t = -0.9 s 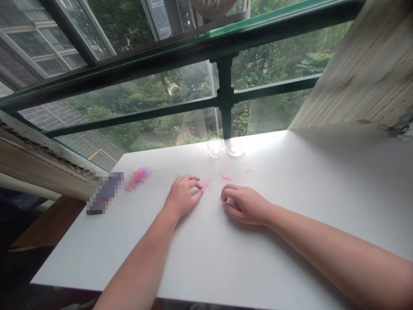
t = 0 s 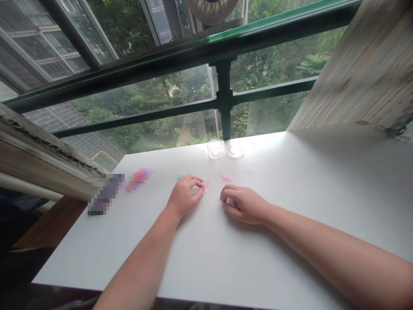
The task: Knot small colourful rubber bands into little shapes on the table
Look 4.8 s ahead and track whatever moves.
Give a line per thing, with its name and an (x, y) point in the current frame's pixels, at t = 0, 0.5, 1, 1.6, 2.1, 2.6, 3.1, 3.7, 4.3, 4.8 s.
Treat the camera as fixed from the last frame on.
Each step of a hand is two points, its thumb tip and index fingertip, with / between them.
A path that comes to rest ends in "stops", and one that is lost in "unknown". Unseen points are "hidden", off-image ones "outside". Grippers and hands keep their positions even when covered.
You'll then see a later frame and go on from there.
small pale purple rubber band: (204, 188) (212, 194) (216, 198) (219, 200) (219, 198) (219, 198) (218, 199) (204, 187) hidden hidden
left hand: (202, 189)/(203, 190) (210, 195)/(212, 197) (214, 199)/(215, 201) (216, 201)/(217, 203) (215, 199)/(216, 201) (215, 199)/(216, 200) (216, 200)/(218, 199) (201, 188)/(204, 187) (211, 190)/(208, 178) (201, 182)/(202, 178)

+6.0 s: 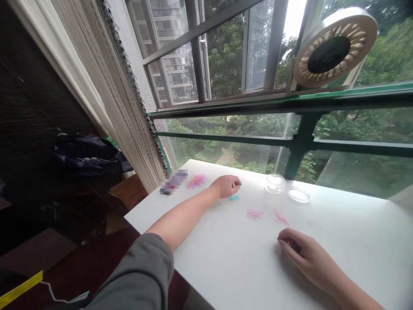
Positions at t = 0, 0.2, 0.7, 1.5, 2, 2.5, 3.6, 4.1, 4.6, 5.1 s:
small pink rubber band: hidden hidden hidden (201, 195) (272, 218) (275, 239) (276, 236) (276, 238) stops
left hand: (238, 188)/(241, 187) (205, 187)/(206, 182) (188, 192)/(185, 191) (201, 194)/(200, 197) (271, 220)/(270, 223) (270, 239)/(270, 242) (272, 238)/(273, 236) (272, 238)/(270, 239) (273, 238)/(273, 238) (271, 238)/(274, 241)
right hand: (280, 243)/(282, 249) (280, 244)/(281, 249) (279, 243)/(281, 249) (281, 244)/(281, 249) (283, 241)/(279, 237) (283, 242)/(281, 243) stops

